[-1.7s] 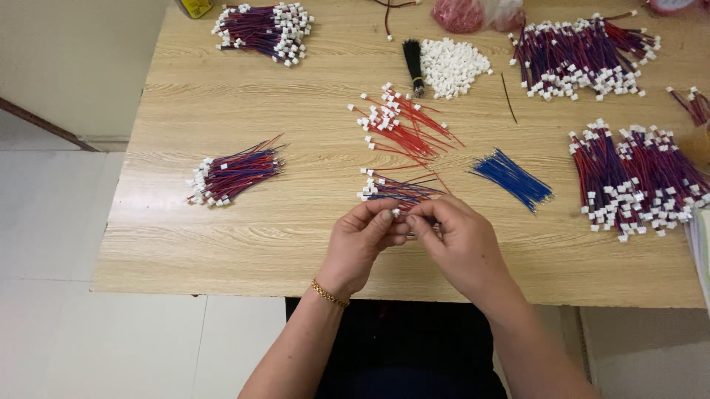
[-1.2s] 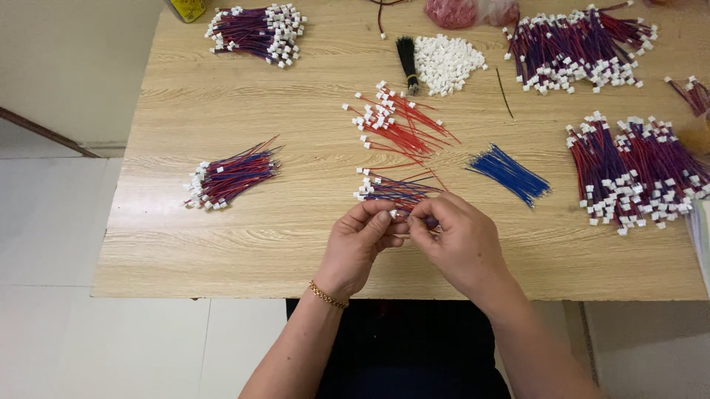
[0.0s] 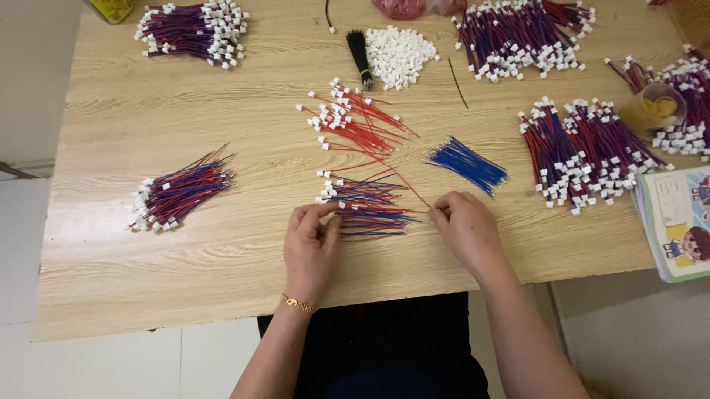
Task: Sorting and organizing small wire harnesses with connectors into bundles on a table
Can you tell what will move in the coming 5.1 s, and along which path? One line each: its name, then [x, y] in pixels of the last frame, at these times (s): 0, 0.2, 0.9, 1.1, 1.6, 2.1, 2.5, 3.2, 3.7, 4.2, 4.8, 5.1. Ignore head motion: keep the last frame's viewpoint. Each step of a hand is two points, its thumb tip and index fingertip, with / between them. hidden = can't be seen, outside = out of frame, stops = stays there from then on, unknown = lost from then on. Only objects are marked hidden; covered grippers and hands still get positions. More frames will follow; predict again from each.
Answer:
red wire with white connector: [404, 182] [402, 174] [344, 219] [339, 221] [338, 218] [346, 221] [353, 225] [358, 233] [357, 232] [356, 227] [364, 205] [367, 192]
thin blue wire: hidden hidden hidden hidden [475, 153] [370, 215] [372, 219] [371, 223] [373, 223] [371, 220] [369, 211] [368, 199]
left hand: [336, 219]/[338, 207] [364, 230]/[364, 214] [348, 227]/[344, 219] [343, 227]/[339, 225] [339, 222]/[335, 216] [339, 219]/[344, 207] [341, 221]/[344, 211] [338, 222]/[344, 213] [342, 224]/[347, 213] [342, 221]/[347, 211] [343, 215]/[346, 207] [337, 207]/[340, 198]
right hand: [431, 212]/[437, 208] [422, 211]/[424, 204] [430, 169]/[432, 162] [430, 165]/[432, 163] [472, 135]/[472, 147] [367, 217]/[360, 211] [359, 220]/[360, 221] [359, 223]/[361, 224] [359, 222]/[365, 223] [355, 222]/[361, 222] [353, 212]/[354, 214] [350, 204]/[351, 204]

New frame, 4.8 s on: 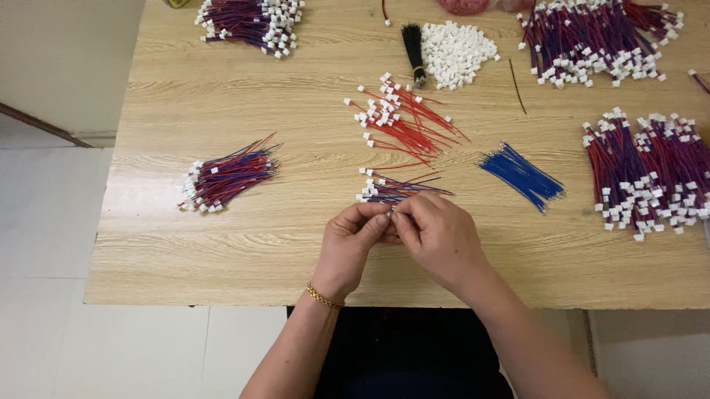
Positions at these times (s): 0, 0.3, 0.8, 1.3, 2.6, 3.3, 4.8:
red wire with white connector: [408, 208] [412, 194] hidden hidden hidden hidden hidden
red wire with white connector: [396, 167] [396, 167] [394, 166] [365, 162] [424, 196] [433, 199] [417, 226]
left hand: [384, 216]/[389, 208] [379, 206]/[382, 198] [362, 173]/[365, 165] [353, 170]/[355, 163] [393, 217]/[397, 207] stops
right hand: [398, 215]/[398, 217] [394, 205]/[395, 206] [398, 203]/[392, 190] [491, 174]/[498, 169] [412, 221]/[408, 220] [411, 223]/[408, 218] [407, 223]/[412, 223]

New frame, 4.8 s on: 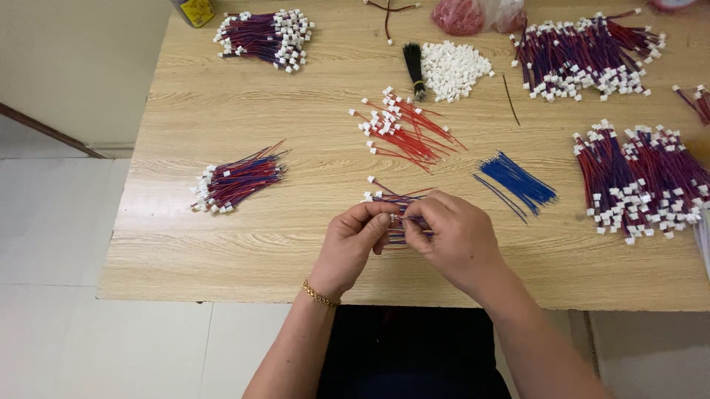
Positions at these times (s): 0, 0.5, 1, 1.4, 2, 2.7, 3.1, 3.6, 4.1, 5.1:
red wire with white connector: [415, 225] [413, 223] [419, 205] hidden hidden hidden hidden hidden hidden hidden
thin blue wire: [422, 222] [420, 219] [421, 207] hidden hidden hidden hidden hidden hidden hidden
red wire with white connector: hidden hidden [399, 155] [400, 155] [373, 173] [402, 213] [402, 213] [402, 214] [420, 196] hidden
thin blue wire: hidden hidden hidden [429, 190] [424, 188] [421, 208] [420, 209] [419, 210] [422, 197] hidden
red wire with white connector: hidden hidden hidden hidden [398, 148] [398, 148] [398, 148] [398, 148] [398, 148] [397, 163]
thin blue wire: [503, 196] [503, 196] [503, 196] [503, 196] [503, 196] [503, 196] [503, 196] [503, 196] [503, 196] [455, 177]
left hand: [388, 217]/[397, 209] [388, 214]/[397, 207] [383, 193]/[386, 185] [378, 157]/[376, 150] [374, 173]/[373, 163] [380, 203]/[384, 193] [379, 204]/[383, 195] [380, 204]/[384, 196] [385, 200]/[386, 191] [372, 164]/[369, 154]
right hand: [405, 218]/[409, 217] [403, 218]/[408, 217] [403, 203]/[404, 200] [417, 189]/[409, 181] [412, 188]/[412, 187] [405, 207]/[409, 206] [404, 207]/[409, 209] [404, 206]/[409, 209] [418, 200]/[421, 195] [456, 175]/[454, 179]

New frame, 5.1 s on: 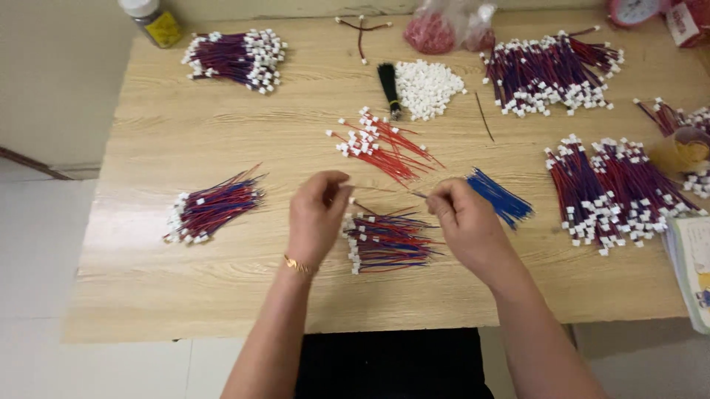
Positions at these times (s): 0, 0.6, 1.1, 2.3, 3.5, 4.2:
red wire with white connector: [374, 188] [371, 230] [368, 235] [383, 228] hidden hidden
thin blue wire: [433, 199] [401, 230] [402, 226] [397, 225] hidden hidden
red wire with white connector: hidden hidden hidden hidden [367, 176] [373, 223]
thin blue wire: hidden hidden hidden hidden [406, 202] [402, 224]
left hand: [349, 188]/[347, 178] [375, 227]/[374, 222] [361, 228]/[370, 219] [371, 227]/[375, 218] [357, 185]/[354, 175] [365, 221]/[367, 211]
right hand: [433, 197]/[432, 201] [390, 230]/[383, 228] [384, 233]/[386, 229] [380, 227]/[385, 227] [394, 206]/[393, 202] [387, 224]/[391, 224]

